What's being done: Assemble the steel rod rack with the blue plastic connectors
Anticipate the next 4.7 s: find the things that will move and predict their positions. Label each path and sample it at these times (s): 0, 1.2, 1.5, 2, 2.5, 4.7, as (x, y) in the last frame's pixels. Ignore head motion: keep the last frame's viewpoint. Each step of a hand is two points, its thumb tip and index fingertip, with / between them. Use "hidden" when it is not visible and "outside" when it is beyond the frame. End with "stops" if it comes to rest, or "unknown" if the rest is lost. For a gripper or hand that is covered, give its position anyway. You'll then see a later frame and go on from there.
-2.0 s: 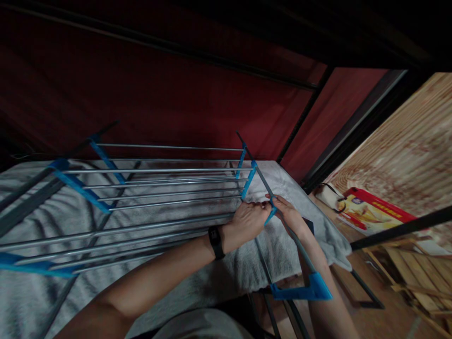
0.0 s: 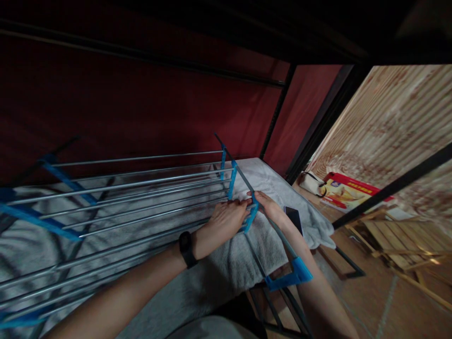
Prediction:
steel rod rack with blue plastic connectors: (159, 209) (158, 210) (158, 212) (156, 217) (153, 220) (132, 239)

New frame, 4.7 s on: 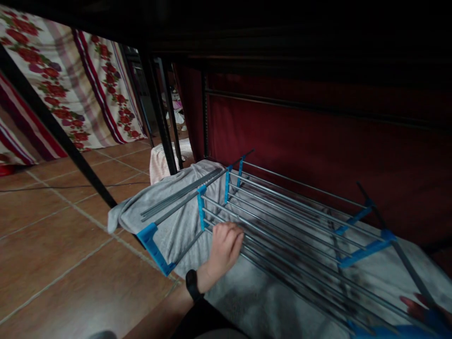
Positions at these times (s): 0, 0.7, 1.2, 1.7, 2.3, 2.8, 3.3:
steel rod rack with blue plastic connectors: (279, 229) (276, 229) (270, 225) (270, 225) (275, 226) stops
left hand: (238, 235)/(242, 232) (207, 200)/(206, 197) (205, 199)/(207, 199) (205, 200)/(208, 200) (206, 199)/(207, 199) (207, 207)/(209, 210) (211, 204)/(207, 207)

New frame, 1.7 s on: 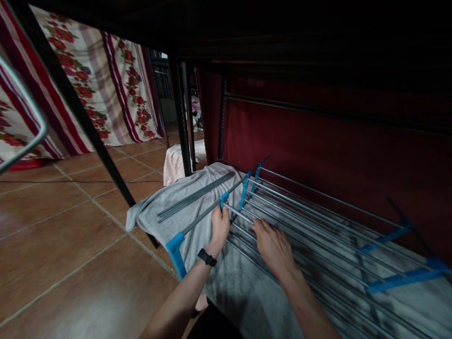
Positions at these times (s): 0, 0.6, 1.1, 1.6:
left hand: (225, 206)/(227, 205) (226, 205)/(227, 204) (226, 213)/(227, 216) (230, 210)/(225, 212)
right hand: (256, 228)/(253, 228) (265, 234)/(262, 228) (314, 321)/(302, 309) outside

